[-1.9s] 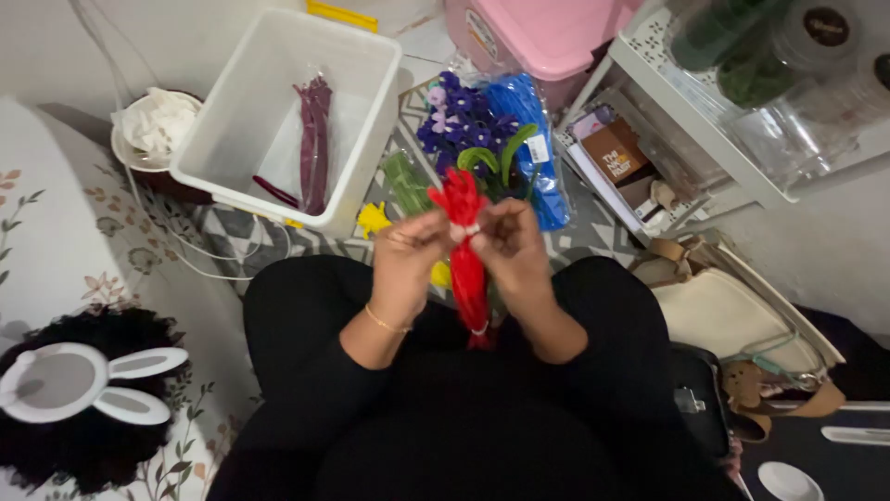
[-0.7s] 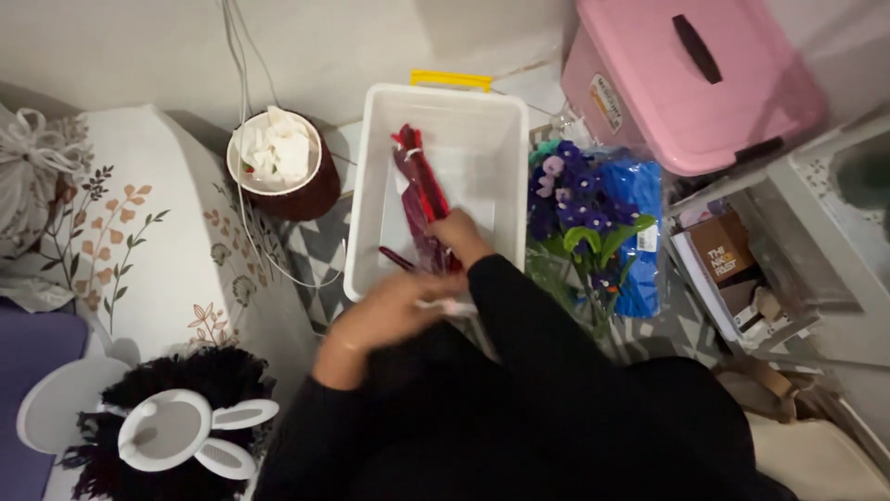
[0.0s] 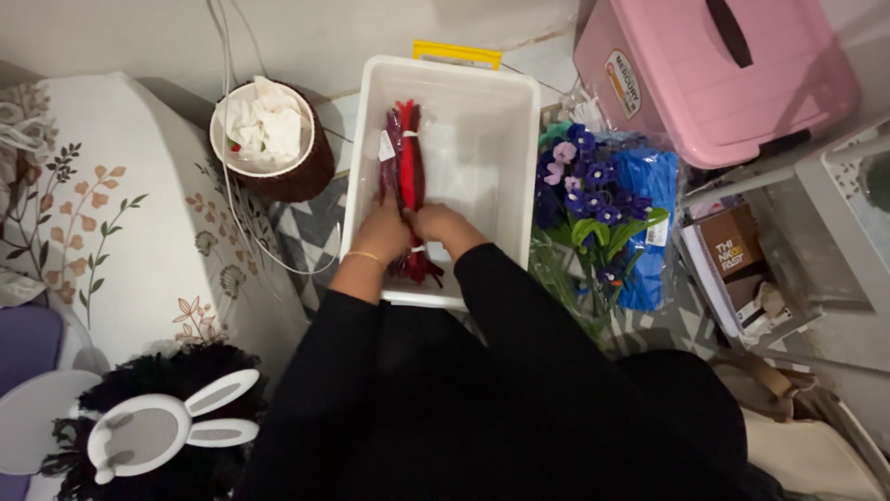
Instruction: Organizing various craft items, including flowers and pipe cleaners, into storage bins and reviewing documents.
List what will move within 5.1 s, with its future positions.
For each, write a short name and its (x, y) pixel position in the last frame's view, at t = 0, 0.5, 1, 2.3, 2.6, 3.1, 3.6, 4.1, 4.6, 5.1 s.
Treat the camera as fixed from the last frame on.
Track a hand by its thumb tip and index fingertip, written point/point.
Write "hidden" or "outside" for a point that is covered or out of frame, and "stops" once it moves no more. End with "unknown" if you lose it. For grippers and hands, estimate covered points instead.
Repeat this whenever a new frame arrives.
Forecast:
red pipe cleaner bundle: (412, 191) (427, 188) (427, 188) (427, 188) (427, 188) (427, 188) (427, 188) (441, 219) (443, 224) (453, 156)
green pipe cleaner pack: (562, 289) (562, 289) (612, 312) (397, 182) (385, 193) (389, 185) (405, 234) (394, 168) stops
yellow pipe cleaner bundle: (537, 315) (537, 315) (537, 315) (537, 315) (537, 315) (537, 315) (537, 315) (537, 315) (516, 293) (585, 217)
left hand: (406, 217)/(387, 182) (413, 218)/(401, 185) (450, 227)/(446, 199) (402, 311)/(394, 266) (389, 227)/(390, 236) (369, 194)/(376, 199) (395, 93)/(408, 94) (439, 157)/(447, 125) (468, 168)/(473, 145) (376, 174)/(372, 158)
right hand: (401, 213)/(410, 220) (560, 229)/(560, 224) (596, 319)/(602, 292) (406, 199)/(403, 206) (387, 215)/(390, 230) (447, 181)/(411, 216) (413, 265)/(415, 274) (432, 290)/(436, 276) (521, 331)/(531, 318) (565, 249)/(545, 222)

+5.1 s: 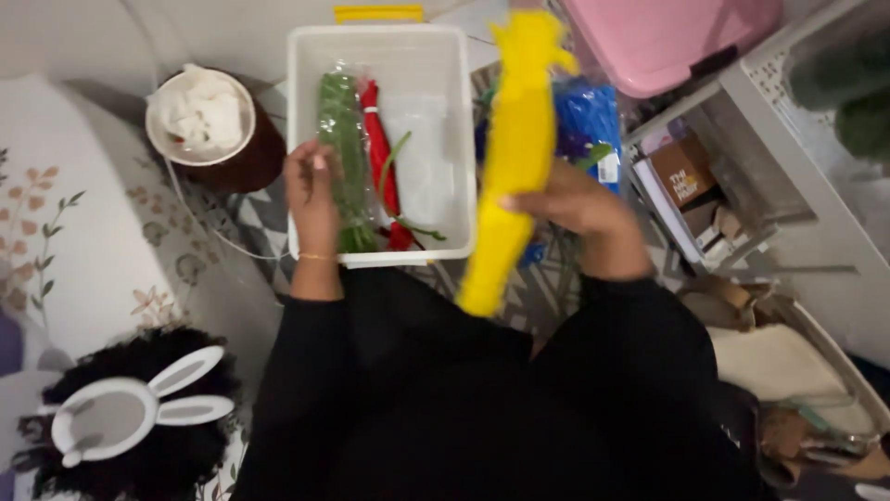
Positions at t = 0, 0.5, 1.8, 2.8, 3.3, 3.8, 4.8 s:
yellow pipe cleaner bundle: (515, 167) (362, 140) (496, 164) stops
blue pipe cleaner pack: (591, 136) (591, 136) (570, 157) (414, 158) (416, 183) (416, 173) (405, 163)
white pipe cleaner pack: hidden hidden hidden (594, 177) (582, 178) (571, 178) (435, 126)
left hand: (320, 159)/(315, 145) (384, 211)/(371, 164) (500, 239)/(460, 221) (436, 155)/(429, 116) (434, 161)/(421, 133) (437, 157)/(405, 111) (446, 114)/(437, 104)
right hand: (508, 203)/(489, 182) (366, 165)/(372, 160) (565, 202)/(602, 176) (422, 203)/(426, 181) (623, 135)/(633, 128) (560, 187)/(574, 176) (456, 209)/(464, 150)

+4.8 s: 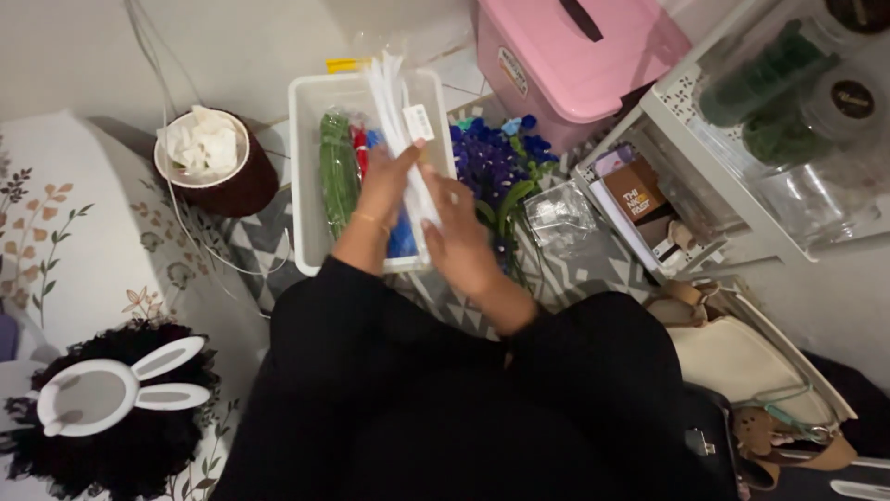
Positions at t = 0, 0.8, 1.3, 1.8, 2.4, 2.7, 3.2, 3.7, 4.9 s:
white pipe cleaner pack: (407, 153) (412, 186) (402, 190) stops
purple flower bouquet: (494, 174) (494, 174) (494, 174) (481, 184) (471, 185) (480, 187) (474, 190) (527, 134) (360, 139)
left hand: (419, 145)/(413, 139) (435, 204)/(429, 165) (478, 215)/(477, 201) (508, 267)/(498, 254) (483, 245)/(482, 252) (474, 237)/(468, 240) (489, 242)/(486, 255) (514, 214)/(513, 178) (373, 192)/(305, 176)
right hand: (427, 222)/(430, 169) (490, 219)/(494, 208) (515, 225)/(519, 230) (516, 251)/(528, 252) (513, 221)/(515, 218) (513, 220)/(521, 236) (486, 252)/(494, 248) (519, 224)/(518, 225) (378, 192)/(390, 165)

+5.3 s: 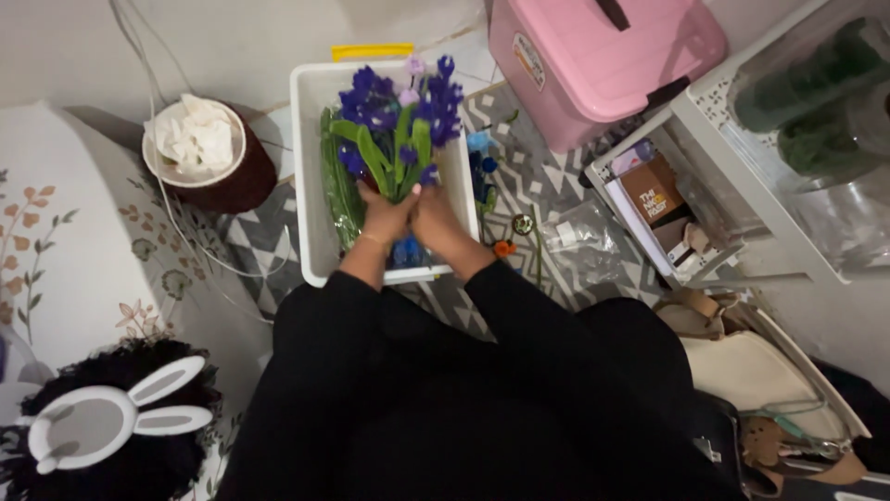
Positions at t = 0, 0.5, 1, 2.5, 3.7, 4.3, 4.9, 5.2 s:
purple flower bouquet: (396, 129) (401, 124) (389, 124) (413, 123) stops
blue flower bunch: (483, 167) (483, 167) (483, 167) (380, 95) (345, 130) (344, 118) stops
small blue flower: (518, 271) (518, 271) (518, 271) (518, 271) (518, 271) (518, 271) (513, 265) (536, 221)
small orange flower: (503, 249) (503, 249) (503, 249) (503, 249) (518, 242) (527, 238) hidden hidden
left hand: (420, 188)/(353, 177) (413, 194)/(391, 190) (412, 216)/(371, 180) (335, 161)/(312, 142) (381, 187)/(366, 160) outside outside (498, 234)/(502, 200)
right hand: (410, 210)/(416, 199) (419, 180)/(426, 186) (401, 89)/(411, 59) (377, 121)/(375, 118) (515, 252)/(515, 238) (537, 242)/(536, 231) (522, 272)/(512, 256) (534, 211)/(537, 230)

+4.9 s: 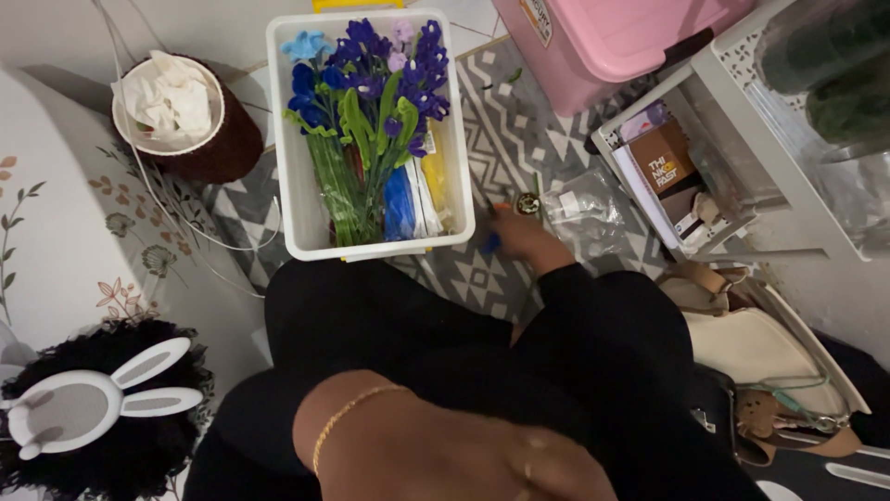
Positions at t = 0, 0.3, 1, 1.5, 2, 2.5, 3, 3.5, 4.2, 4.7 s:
small blue flower: (492, 242) (511, 197) (417, 177) (425, 183) (409, 180) stops
empty clear plastic bag: (584, 213) (584, 213) (584, 213) (584, 213) (572, 204) (545, 126) (496, 148) hidden hidden hidden
long green stem: (540, 198) (540, 198) (540, 198) (540, 198) (540, 198) (540, 198) (531, 214) (322, 129) (280, 90) hidden
white bin with yellow latches: (370, 134) (370, 134) (370, 134) (370, 134) (370, 134) (370, 134) (370, 134) (355, 129) (363, 122) (330, 117)
left hand: outside (450, 217)/(455, 178) (417, 197)/(422, 192) (434, 216)/(416, 163) (431, 208)/(408, 163) (422, 200)/(402, 157) (298, 178)/(244, 147) (292, 186)/(251, 163) (323, 200)/(285, 163) (404, 183)/(393, 167)
right hand: (501, 249)/(492, 233) (509, 186)/(513, 206) (486, 159)/(480, 145) (483, 223)/(490, 217) (578, 208)/(593, 201) (566, 173)/(542, 193) (545, 216)/(546, 211) (369, 107)/(359, 114) (316, 148)/(306, 122) (466, 186)/(461, 160)

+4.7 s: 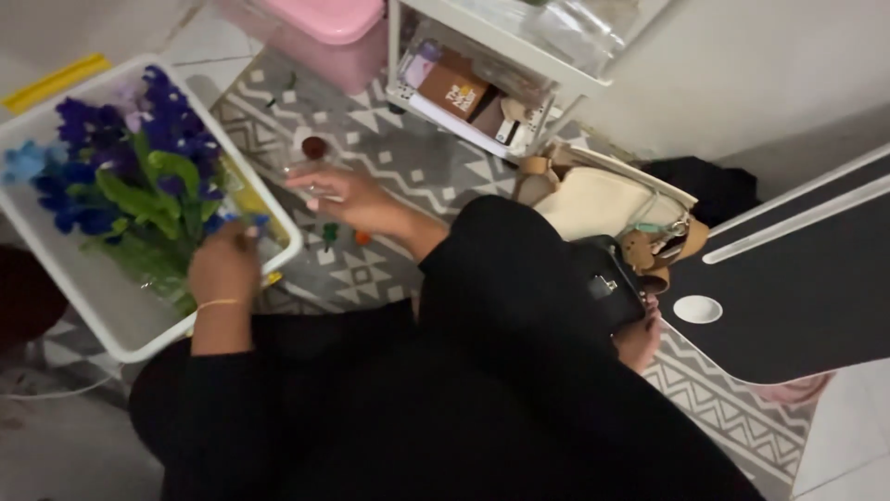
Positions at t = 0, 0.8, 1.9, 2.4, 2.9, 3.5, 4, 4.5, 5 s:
red ribbed bin lid: hidden hidden outside outside hidden (163, 227) (147, 220) (165, 219) (254, 223)
white bin with yellow latches: (136, 209) (136, 209) (136, 209) (136, 209) (136, 209) (136, 209) (136, 209) (176, 240) (250, 234)
left hand: (255, 231)/(237, 222) (238, 278)/(225, 271) outside outside outside (102, 290)/(80, 295) (73, 296)/(91, 294) (93, 294)/(125, 296) (287, 300)/(299, 290)
right hand: (306, 204)/(287, 183) (173, 269)/(143, 238) outside outside outside (272, 208)/(276, 194) (264, 192)/(276, 203) (284, 201)/(278, 202) (338, 130)/(344, 130)

